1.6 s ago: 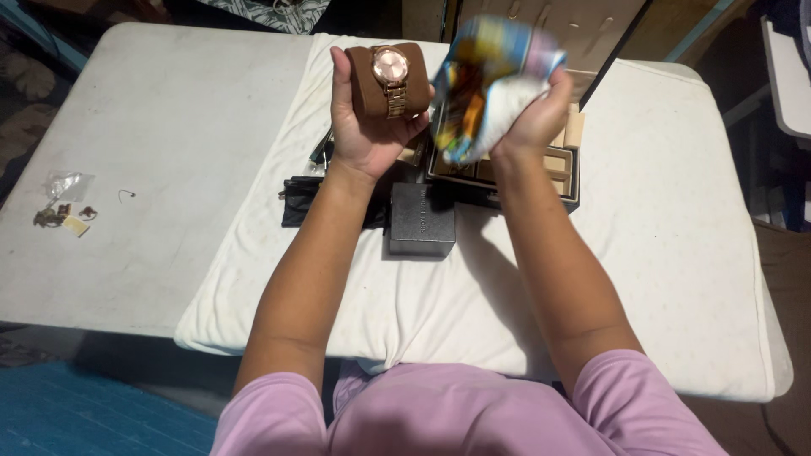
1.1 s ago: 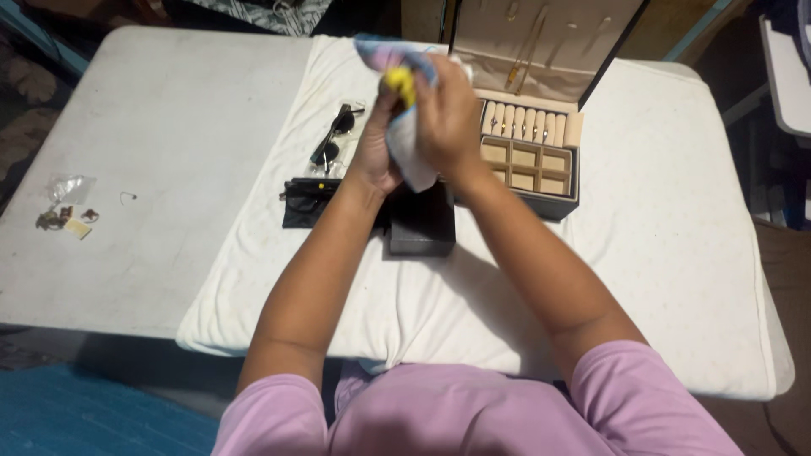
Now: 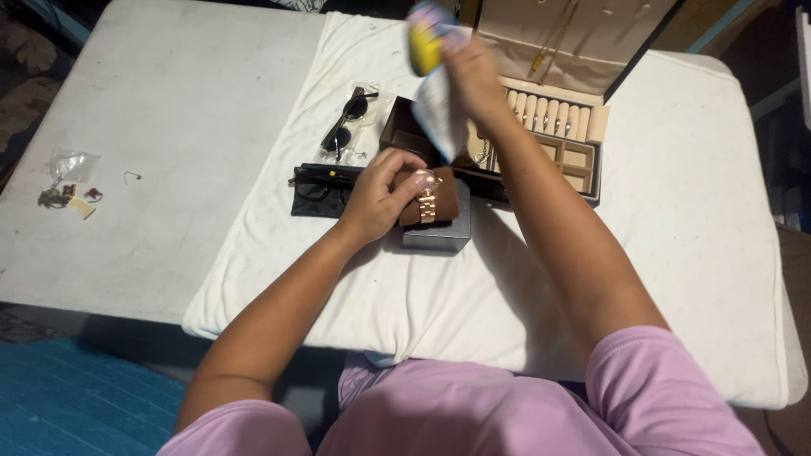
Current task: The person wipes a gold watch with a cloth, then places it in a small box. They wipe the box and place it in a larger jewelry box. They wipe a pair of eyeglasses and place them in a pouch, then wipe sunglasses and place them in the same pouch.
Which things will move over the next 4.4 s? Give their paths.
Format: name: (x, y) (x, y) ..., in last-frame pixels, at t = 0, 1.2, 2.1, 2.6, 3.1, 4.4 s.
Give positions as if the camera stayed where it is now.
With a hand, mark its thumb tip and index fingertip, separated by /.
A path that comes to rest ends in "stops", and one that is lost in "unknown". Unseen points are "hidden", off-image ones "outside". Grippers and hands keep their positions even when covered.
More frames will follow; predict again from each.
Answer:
colorful cloth with white back: (437, 82) (427, 92) (407, 80) (445, 107) (436, 123) (483, 112)
small dark watch box base: (408, 128) (375, 65) (383, 96) (422, 118) hidden (417, 61)
left hand: (423, 177)/(419, 167) (373, 72)/(361, 59) (425, 120)/(391, 50) (460, 149)/(393, 39) (456, 132)/(374, 35) (357, 80)/(411, 47)
right hand: (441, 50)/(434, 46) (430, 68)/(440, 66) (404, 77)/(397, 63) (423, 46)/(419, 35) (410, 59)/(415, 13) (448, 66)/(431, 66)

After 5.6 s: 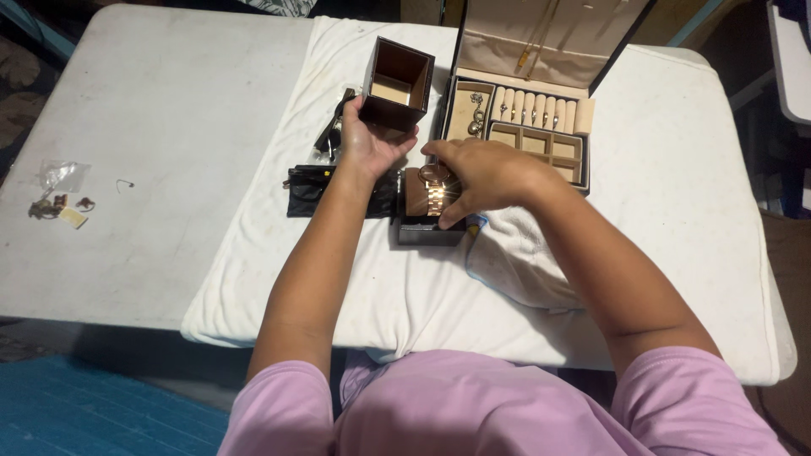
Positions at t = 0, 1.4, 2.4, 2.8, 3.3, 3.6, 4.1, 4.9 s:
gold watch on brown cushion: (432, 193) (399, 103) (402, 106) hidden hidden hidden hidden hidden
small dark watch box base: (397, 84) (401, 120) (401, 120) (377, 118) (396, 125) stops
small dark watch box lid: (430, 228) (430, 228) (414, 215) (396, 104) (384, 67) (385, 68) (391, 70) (402, 74)
left hand: (360, 85)/(405, 91) (375, 105)/(371, 94) (379, 97)/(378, 81) (357, 96)/(369, 85) (357, 101)/(366, 91) (360, 101)/(369, 91) (365, 100)/(375, 92) (411, 135)/(340, 77)
right hand: (446, 220)/(427, 149) (407, 128)/(399, 81) (435, 251)/(400, 170) (432, 151)/(400, 49) (415, 115)/(383, 31) (411, 116)/(380, 31) (404, 121)/(392, 34) (405, 114)/(392, 31)

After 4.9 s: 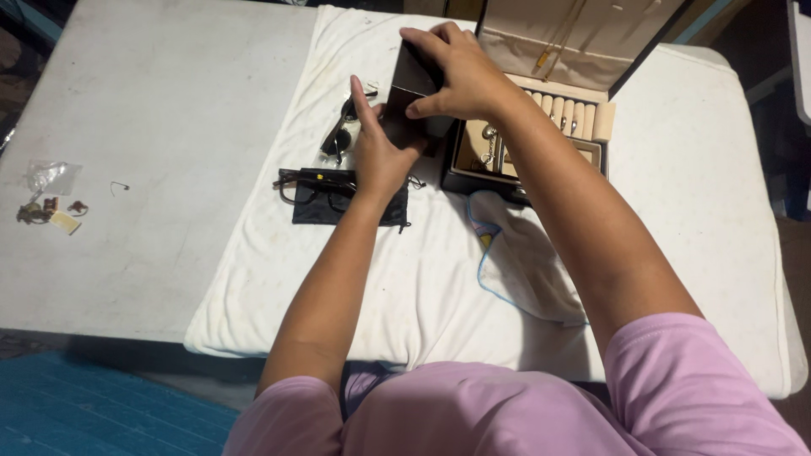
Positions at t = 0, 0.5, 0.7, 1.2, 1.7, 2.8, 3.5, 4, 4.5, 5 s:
colorful cloth with white back: (526, 260) (526, 260) (526, 260) (526, 260) (526, 260) (526, 260) (538, 283) (474, 224) (380, 181) (419, 188)
small dark watch box lid: (417, 81) (418, 80) (410, 88) (402, 100) (395, 101) (390, 119) (424, 109) stops
brown-framed eyeglasses: (324, 189) (324, 189) (324, 189) (324, 189) (324, 189) (324, 189) (324, 189) (340, 167) (329, 169) (383, 149)
left hand: (421, 138)/(348, 79) (424, 148)/(371, 84) (427, 151)/(375, 89) (424, 152)/(382, 101) (421, 152)/(361, 81) (401, 162)/(366, 91) (415, 120)/(415, 119) (341, 111)/(342, 110) (323, 177)/(320, 170) (395, 137)/(389, 122)
right hand: (415, 118)/(404, 30) (432, 117)/(411, 23) (449, 118)/(408, 35) (444, 121)/(385, 50) (437, 128)/(380, 60) (420, 153)/(385, 74) (490, 231)/(494, 214) (466, 153)/(456, 138) (397, 104)/(389, 93) (400, 122)/(404, 104)

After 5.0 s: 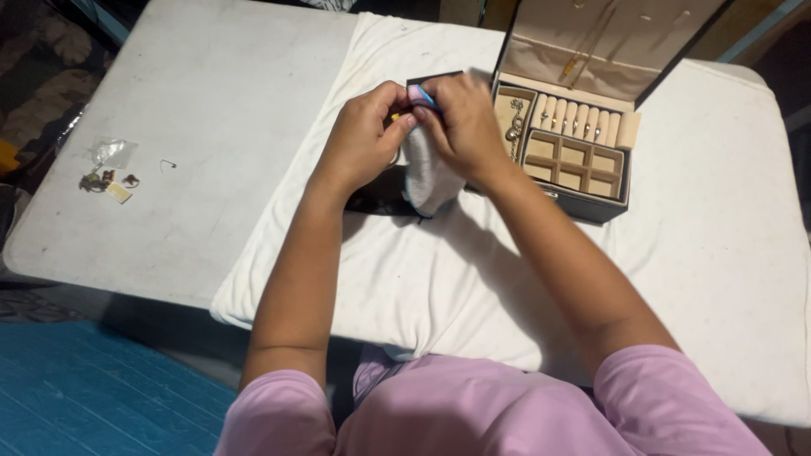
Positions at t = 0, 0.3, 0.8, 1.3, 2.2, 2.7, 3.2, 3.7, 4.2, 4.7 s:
colorful cloth with white back: (428, 158) (456, 145) (460, 144) (464, 145) (544, 96) (552, 94) (552, 97) (557, 95) (558, 94) (565, 100)
brown-framed eyeglasses: (399, 124) (429, 105) (448, 85) (462, 89) (518, 91) (542, 92) (542, 90) (543, 91) stops
left hand: (414, 122)/(409, 107) (419, 119)/(412, 104) (451, 110)/(446, 92) (459, 112)/(456, 95) (529, 116)/(529, 100) (535, 118)/(535, 106) (535, 122)/(535, 105) stops
right hand: (420, 110)/(425, 93) (454, 95)/(456, 85) (465, 91)/(467, 85) (470, 89)/(473, 87) (530, 105)/(536, 100) (538, 112)/(540, 110) (539, 114)/(541, 111) (544, 112)/(544, 105) stops

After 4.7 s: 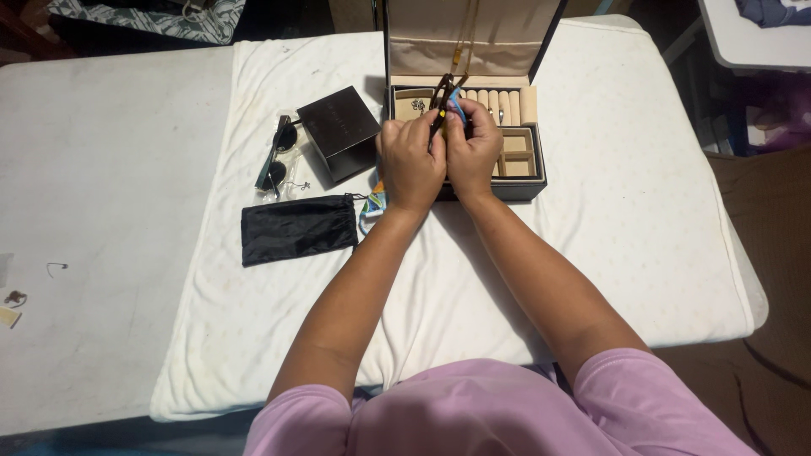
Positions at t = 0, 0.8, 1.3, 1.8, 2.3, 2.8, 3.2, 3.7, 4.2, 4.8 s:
colorful cloth with white back: (456, 108) (456, 135) (439, 112) (416, 142) (411, 148) (417, 140) (446, 141) (448, 128) (458, 101) (514, 81)
brown-framed eyeglasses: (440, 104) (425, 95) (411, 88) (390, 89) (384, 131) (384, 151) (401, 154) (403, 147) (395, 100) (394, 118)
left hand: (439, 131)/(435, 112) (412, 113)/(405, 105) (407, 115)/(396, 106) (385, 109)/(382, 105) (375, 96)/(382, 91) (346, 102)/(350, 105) (331, 113)/(334, 97) (338, 102)/(335, 73) (436, 130)/(423, 103) (436, 151)/(424, 130)
right hand: (450, 113)/(449, 106) (494, 71)/(488, 58) (424, 114)/(427, 79) (425, 120)/(410, 112) (415, 147)/(392, 121) (409, 118)/(407, 117) (463, 81)/(449, 88) (472, 56)/(457, 84) (501, 53)/(474, 68) outside/(558, 2)

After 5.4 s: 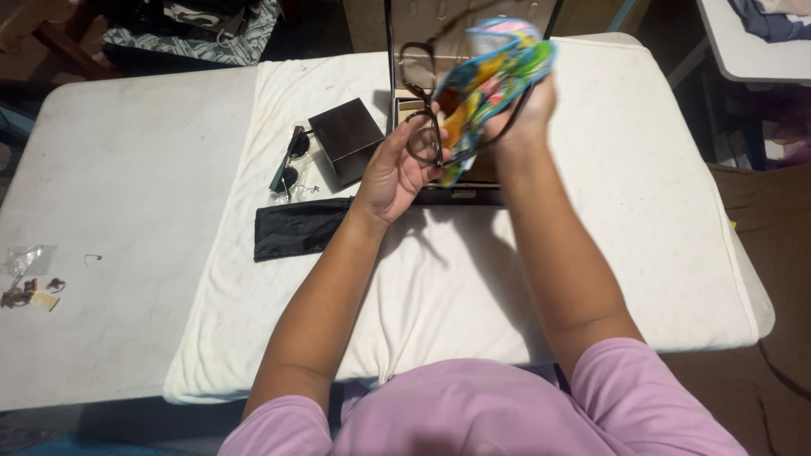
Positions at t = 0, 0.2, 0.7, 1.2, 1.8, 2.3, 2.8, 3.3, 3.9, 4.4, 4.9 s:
colorful cloth with white back: (488, 89) (443, 95) (447, 107) (494, 89) (447, 121) (455, 121) (456, 122) (458, 122) (464, 129) stops
brown-framed eyeglasses: (424, 104) (424, 101) (433, 106) (424, 102) (455, 133) (455, 136) (453, 137) (453, 137) stops
left hand: (404, 123)/(435, 107) (405, 116)/(435, 91) (412, 125)/(435, 105) (399, 126)/(422, 116) (424, 149)/(450, 139) (435, 155)/(460, 142) (437, 159)/(458, 142) (440, 160)/(461, 140) (424, 152)/(459, 144) stops
right hand: (551, 43)/(513, 31) (474, 69)/(443, 71) (466, 68)/(449, 67) (543, 63)/(511, 51) (465, 87)/(458, 76) (472, 94)/(466, 86) (478, 91)/(472, 86) (482, 89)/(481, 85) (479, 109)/(474, 98) (479, 108)/(461, 88) (476, 111)/(462, 91)

